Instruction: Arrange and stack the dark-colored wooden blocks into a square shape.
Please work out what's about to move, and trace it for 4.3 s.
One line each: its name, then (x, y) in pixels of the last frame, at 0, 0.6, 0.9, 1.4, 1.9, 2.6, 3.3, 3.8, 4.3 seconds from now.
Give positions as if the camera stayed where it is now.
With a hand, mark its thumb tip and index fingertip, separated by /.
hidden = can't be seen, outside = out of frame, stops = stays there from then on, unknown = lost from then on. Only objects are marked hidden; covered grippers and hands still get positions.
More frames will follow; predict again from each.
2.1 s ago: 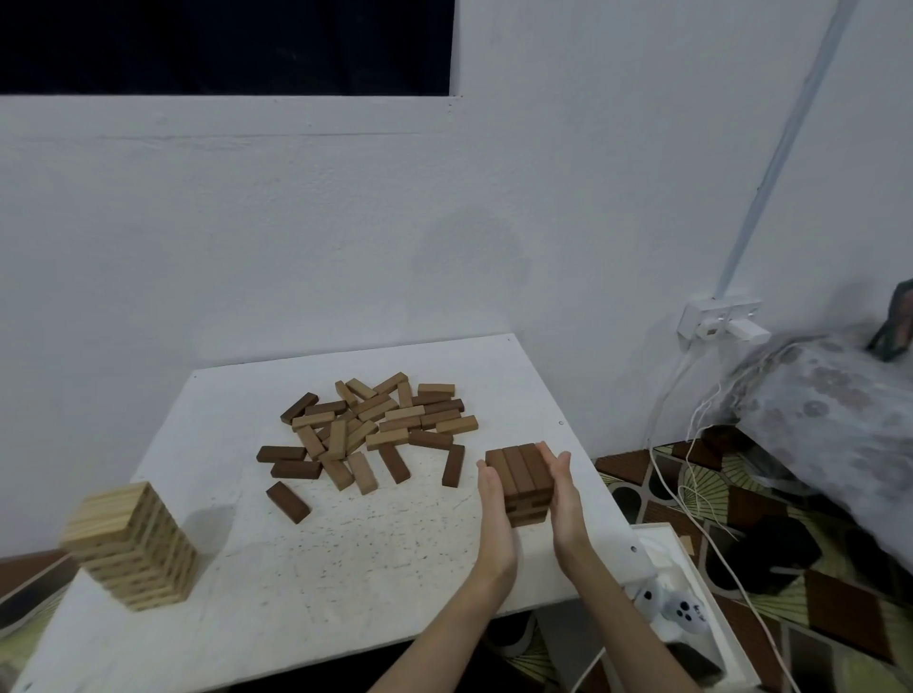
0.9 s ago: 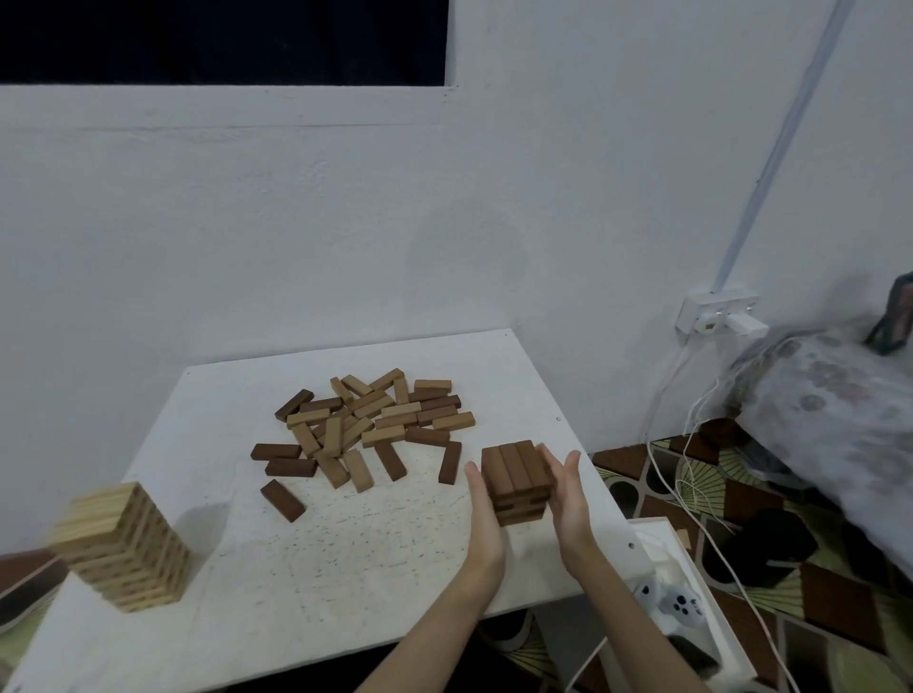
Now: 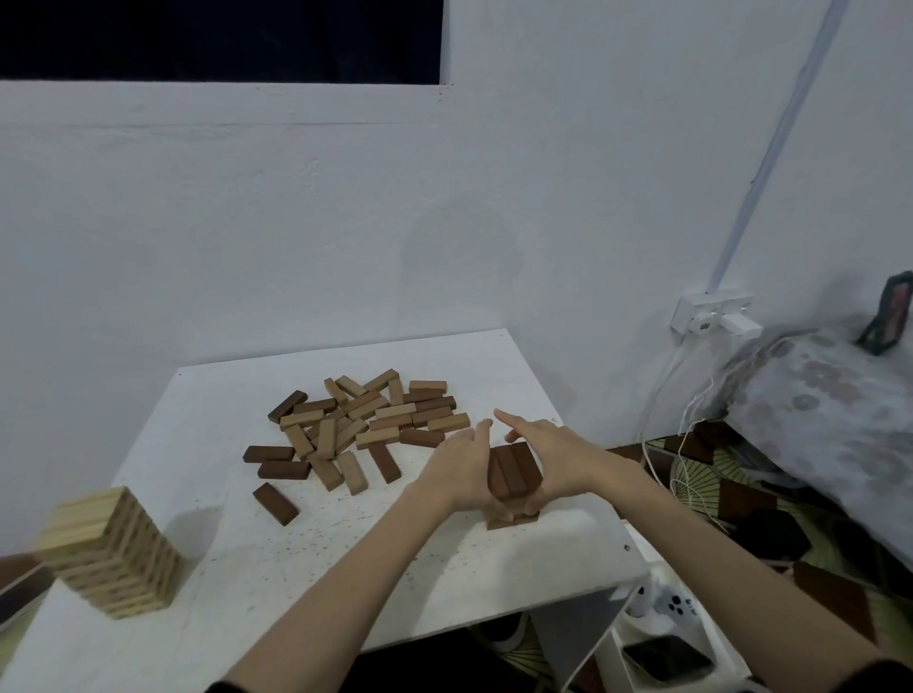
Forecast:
dark brown wooden block: (275, 503) (275, 503) (275, 503) (275, 503) (280, 502) (287, 501) (318, 505) (324, 501) (329, 549)
light brown wooden block: (351, 472) (351, 472) (351, 472) (351, 472) (351, 472) (351, 472) (346, 474) (347, 497) (347, 522)
dark brown wooden block: (384, 462) (384, 462) (384, 462) (384, 462) (384, 462) (366, 474) (361, 500) (366, 512) (371, 524)
left hand: (515, 513)/(489, 419) (513, 509)/(484, 410) (509, 514)/(480, 410) (505, 500)/(465, 397) (318, 490)/(317, 469) (313, 511)/(303, 474) (324, 530)/(336, 486) (326, 509)/(326, 468) (333, 545)/(329, 483)
right hand: (521, 515)/(495, 408) (517, 512)/(493, 404) (528, 507)/(503, 403) (521, 500)/(500, 388) (377, 472)/(373, 449) (344, 489)/(351, 450) (371, 520)/(354, 462) (352, 485)/(338, 468) (324, 576)/(357, 479)

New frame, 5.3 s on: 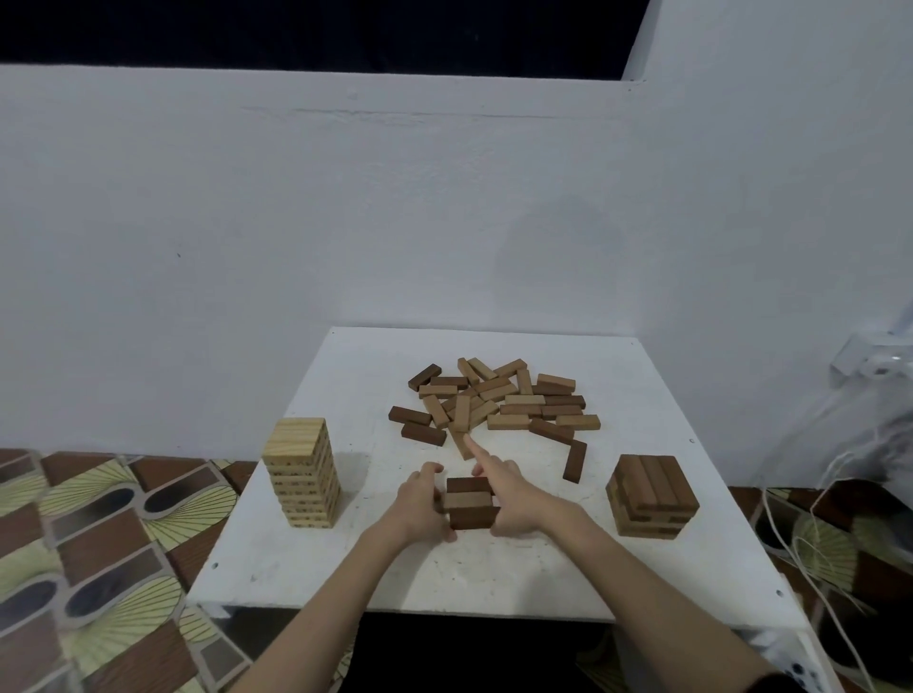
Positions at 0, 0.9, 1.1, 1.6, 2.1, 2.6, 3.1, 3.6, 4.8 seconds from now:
dark brown wooden block: (471, 517) (478, 513) (478, 512) (478, 511) (479, 512) (479, 511) (479, 512) (479, 511) (617, 459)
light brown wooden block: (469, 500) (476, 496) (475, 495) (475, 494) (476, 494) (477, 494) (476, 495) (476, 494) (613, 443)
dark brown wooden block: (468, 484) (474, 480) (474, 479) (475, 479) (475, 479) (475, 478) (475, 479) (475, 479) (609, 426)
left hand: (458, 539)/(441, 466) (466, 526)/(440, 461) (466, 522)/(443, 465) (461, 518)/(435, 475) (461, 521)/(436, 478) (462, 518)/(437, 476) (462, 517)/(436, 475) (463, 518)/(437, 473) (604, 464)/(567, 418)
right hand: (495, 531)/(466, 432) (503, 511)/(509, 465) (505, 512)/(510, 468) (500, 510)/(511, 471) (501, 510)/(512, 470) (504, 505)/(514, 475) (502, 507)/(514, 475) (503, 508)/(513, 475) (642, 456)/(654, 417)

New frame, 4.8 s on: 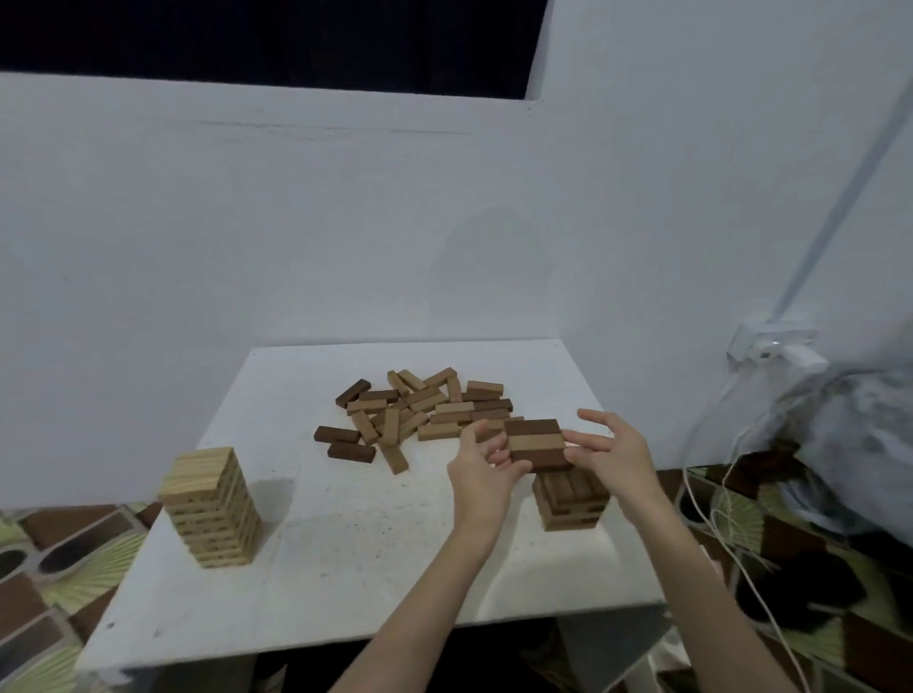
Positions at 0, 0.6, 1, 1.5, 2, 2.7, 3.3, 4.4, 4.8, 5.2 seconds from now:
dark brown wooden block: (541, 459) (588, 480) stops
light brown wooden block: (536, 443) (582, 464) stops
dark brown wooden block: (532, 427) (576, 450) stops
left hand: (528, 464)/(493, 423) (581, 488)/(536, 444) (580, 491)/(535, 446) (526, 441)/(518, 424) (556, 463)/(581, 447) (562, 462)/(586, 452) (584, 516)/(556, 414) (593, 477)/(541, 401) (528, 446)/(536, 434) (554, 457)/(597, 459)
right hand: (565, 453)/(574, 415) (616, 477)/(619, 438) (614, 476)/(617, 439) (636, 442)/(634, 429) (640, 454)/(602, 443) (625, 456)/(591, 446) (606, 513)/(583, 399) (602, 497)/(593, 397) (647, 442)/(614, 440) (629, 452)/(581, 454)

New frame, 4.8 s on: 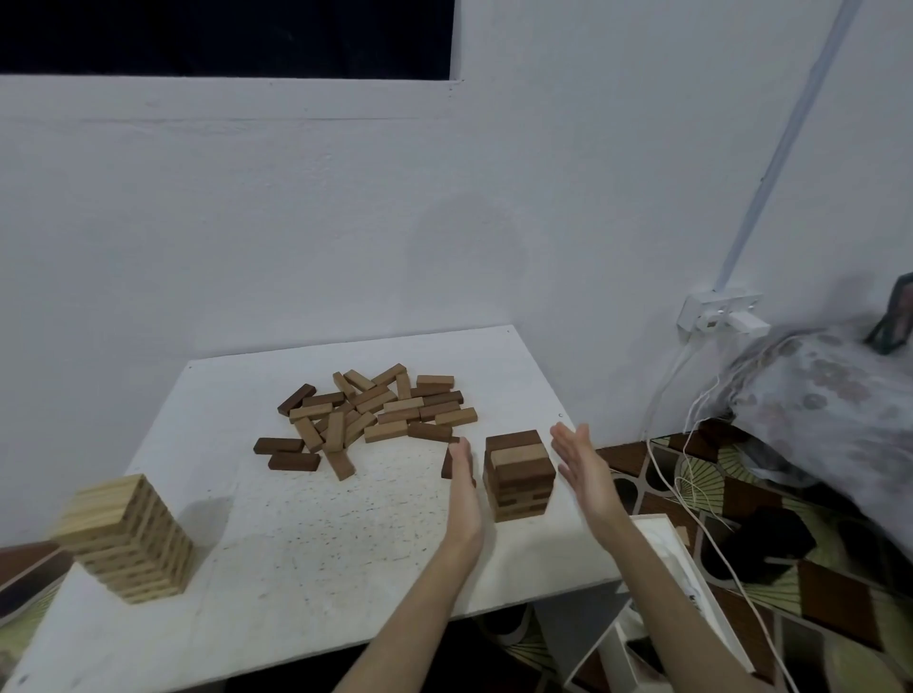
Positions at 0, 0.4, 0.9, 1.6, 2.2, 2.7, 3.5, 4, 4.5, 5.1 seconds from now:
pile of loose wooden blocks: (368, 413) (368, 413) (368, 413) (368, 413) (368, 413) (368, 413) (370, 418) (354, 451) stops
left hand: (457, 441)/(470, 426) (486, 449)/(533, 446) (495, 445)/(532, 445) (489, 448)/(520, 443) (422, 414)/(422, 400) (315, 423)/(318, 403) (354, 402)/(340, 381) (331, 438)/(321, 418) (318, 463)/(324, 483) (318, 543)/(337, 519)
right hand: (577, 425)/(552, 424) (562, 436)/(517, 442) (557, 436)/(523, 436) (561, 438)/(523, 433) (539, 390)/(543, 371) (382, 415)/(405, 389) (376, 390)/(390, 370) (360, 423)/(371, 397) (394, 456)/(427, 436) (338, 518)/(337, 506)

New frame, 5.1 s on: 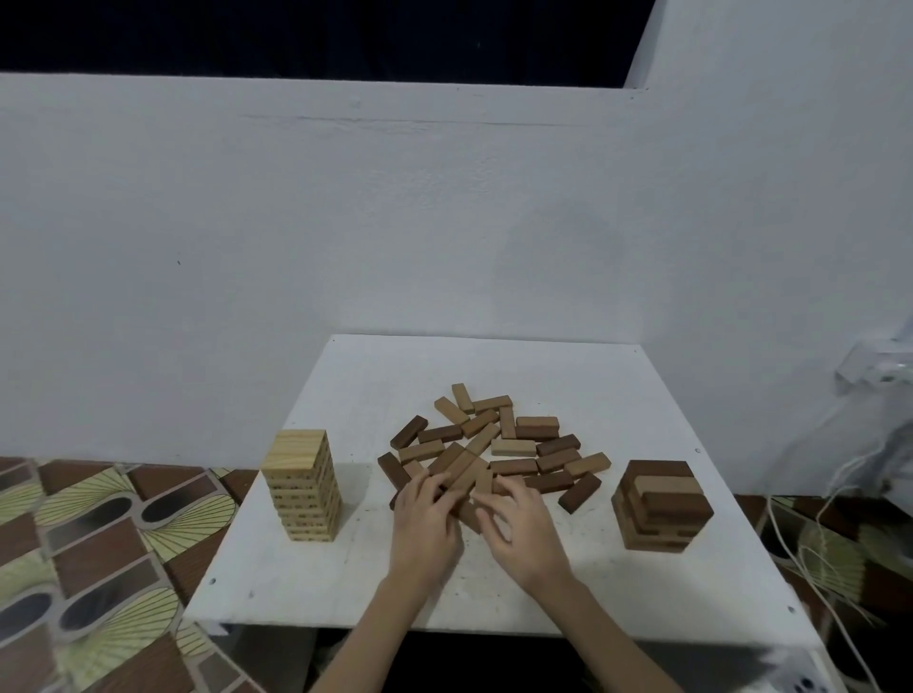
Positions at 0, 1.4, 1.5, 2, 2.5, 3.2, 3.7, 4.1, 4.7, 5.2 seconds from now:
row of three brown wooden blocks: (472, 507) (497, 527) stops
left hand: (448, 528)/(465, 508) (507, 565)/(497, 495) (512, 561)/(498, 491) (508, 551)/(496, 498) (508, 564)/(489, 481) (497, 559)/(488, 469) (501, 560)/(493, 467) (497, 559)/(494, 470) (495, 562)/(487, 467) (500, 556)/(489, 467)
right hand: (476, 509)/(468, 496) (512, 517)/(503, 489) (512, 518)/(510, 495) (514, 523)/(510, 512) (511, 542)/(525, 495) (508, 559)/(502, 462) (503, 561)/(498, 464) (497, 566)/(492, 471) stops

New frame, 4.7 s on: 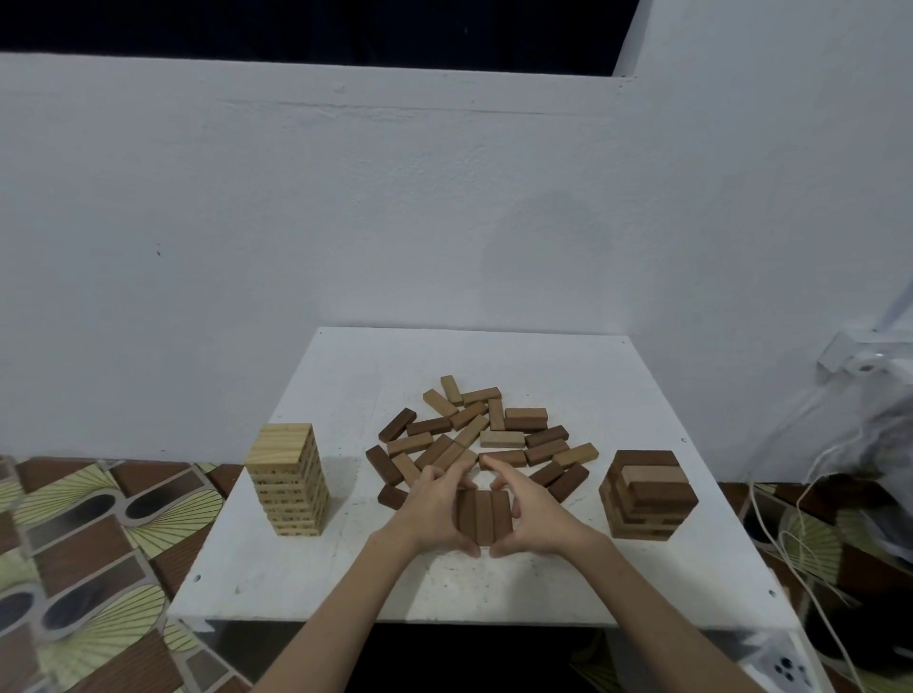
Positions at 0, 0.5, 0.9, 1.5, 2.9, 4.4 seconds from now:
row of three brown wooden blocks: (484, 514) (484, 514) (533, 467) (660, 463) (657, 470) (657, 470)
left hand: (484, 551)/(476, 458) (489, 545)/(478, 458) (536, 497)/(515, 402) (681, 502)/(634, 401) (660, 513)/(613, 413) (634, 436)/(648, 449)
right hand: (488, 553)/(484, 456) (483, 553)/(478, 457) (536, 506)/(523, 402) (673, 503)/(652, 402) (680, 516)/(657, 414) (722, 449)/(678, 435)

